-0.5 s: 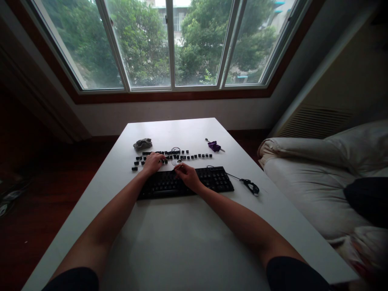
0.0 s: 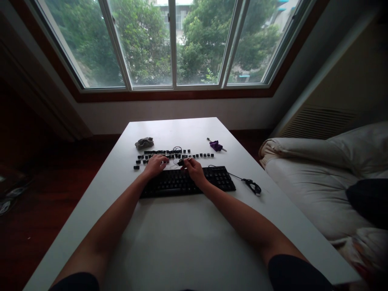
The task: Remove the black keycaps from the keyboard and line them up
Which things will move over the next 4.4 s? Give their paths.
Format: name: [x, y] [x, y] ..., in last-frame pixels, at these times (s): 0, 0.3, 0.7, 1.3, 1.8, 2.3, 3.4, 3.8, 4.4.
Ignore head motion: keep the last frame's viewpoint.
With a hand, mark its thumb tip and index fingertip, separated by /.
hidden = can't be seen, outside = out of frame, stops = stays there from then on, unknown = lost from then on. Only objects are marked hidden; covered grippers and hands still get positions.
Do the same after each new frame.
small keycap puller: [181, 163] [182, 164] [178, 166] [178, 168] [175, 171] [179, 171] [180, 168] stops
left hand: [166, 164]/[169, 163] [169, 170]/[172, 170] [169, 171]/[172, 170] [169, 171]/[172, 170] [169, 170]/[171, 170] [169, 171]/[172, 170] [174, 177]/[177, 175] [174, 174]/[177, 173] [171, 169]/[175, 169]
right hand: [185, 160]/[184, 163] [184, 160]/[185, 163] [178, 164]/[178, 166] [180, 173]/[177, 170] [176, 172]/[177, 172] [180, 170]/[181, 172] [182, 163]/[183, 167] stops

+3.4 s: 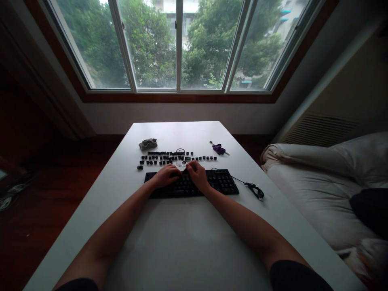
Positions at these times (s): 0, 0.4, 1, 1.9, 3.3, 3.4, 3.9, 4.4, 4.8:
black keycap: hidden [181, 172] [178, 169] [174, 165] [177, 161] [177, 160] hidden hidden hidden
left hand: [179, 178]/[182, 176] [178, 175]/[181, 174] [176, 170]/[180, 170] [174, 167]/[176, 164] [176, 163]/[179, 161] [177, 163]/[180, 161] [176, 163]/[179, 163] [178, 174]/[181, 172] [178, 174]/[181, 173]
right hand: [187, 165]/[188, 168] [187, 165]/[187, 167] [186, 167]/[185, 167] [186, 166]/[187, 167] [189, 167]/[188, 169] [189, 167]/[189, 168] [189, 166]/[190, 160] [193, 161]/[196, 152] [189, 162]/[190, 153]

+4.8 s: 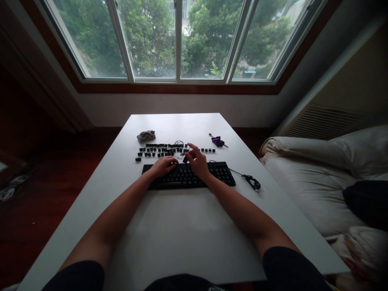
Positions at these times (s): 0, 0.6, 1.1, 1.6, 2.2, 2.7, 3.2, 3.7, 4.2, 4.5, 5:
black keycap: hidden hidden hidden hidden hidden [179, 165] [178, 164] [174, 156] [175, 151] stops
left hand: [175, 166]/[179, 164] [175, 166]/[178, 164] [175, 166]/[178, 164] [175, 166]/[178, 164] [177, 167]/[180, 165] [177, 166]/[179, 165] [177, 165]/[178, 166] [173, 158]/[176, 158] [173, 154]/[176, 151] [176, 153]/[179, 151] [177, 154]/[179, 152]
right hand: [187, 154]/[188, 144] [183, 157]/[181, 146] [181, 164]/[183, 166] [187, 155]/[190, 162] [183, 159]/[184, 161] [181, 161]/[183, 162] stops

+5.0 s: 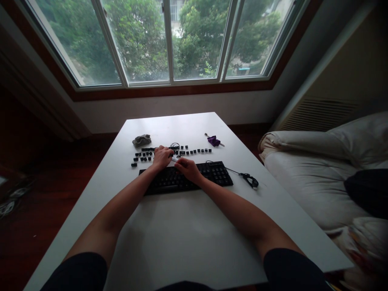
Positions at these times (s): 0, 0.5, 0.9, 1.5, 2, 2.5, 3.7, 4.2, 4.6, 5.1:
left hand: [171, 157]/[174, 154] [171, 158]/[174, 155] [172, 157]/[174, 155] [169, 158]/[173, 155] [169, 158]/[172, 155] [164, 158]/[168, 153] [166, 157]/[168, 154] [168, 165]/[170, 162] [169, 170]/[171, 168] [167, 169]/[169, 167]
right hand: [175, 166]/[177, 167] [175, 166]/[177, 167] [175, 166]/[177, 167] [175, 166]/[177, 168] [175, 166]/[176, 168] [175, 166]/[177, 168] [176, 165]/[177, 164] [176, 164]/[177, 155] [179, 159]/[179, 157] [177, 161]/[177, 160]

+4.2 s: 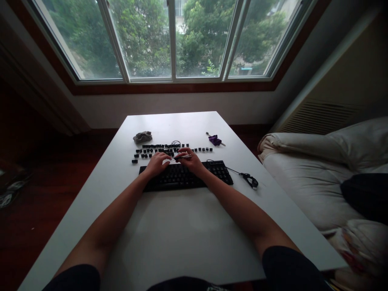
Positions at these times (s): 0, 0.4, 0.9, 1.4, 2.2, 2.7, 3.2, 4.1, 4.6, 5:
small keycap puller: [178, 158] [181, 158] [179, 160] [175, 164] [179, 166] [185, 162] [181, 163] stops
left hand: [169, 162]/[172, 160] [171, 168]/[172, 165] [169, 166]/[171, 165] [168, 166]/[170, 165] [168, 166]/[170, 165] [168, 166]/[170, 165] [173, 169]/[177, 165] [177, 166]/[180, 167] [176, 171]/[180, 170] [177, 169]/[179, 169]
right hand: [179, 161]/[180, 153] [181, 157]/[182, 155] [180, 159]/[179, 158] [176, 165]/[175, 164] [180, 165]/[180, 167] [185, 157]/[186, 160] [182, 155]/[183, 161] stops

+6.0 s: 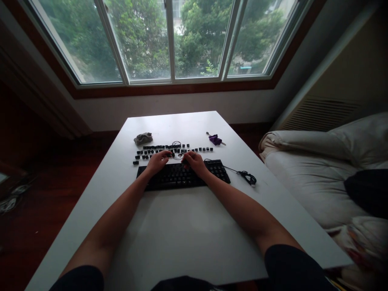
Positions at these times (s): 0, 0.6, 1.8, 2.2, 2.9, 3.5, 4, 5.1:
left hand: [168, 159]/[172, 154] [177, 155]/[180, 151] [178, 155]/[178, 153] [178, 155]/[178, 152] [170, 162]/[171, 160] [175, 177]/[175, 169] stops
right hand: [185, 154]/[184, 159] [186, 154]/[185, 159] [185, 155]/[185, 160] [185, 155]/[184, 160] [184, 156]/[185, 155] [185, 155]/[185, 151] [182, 163]/[181, 163] [182, 165]/[181, 164]

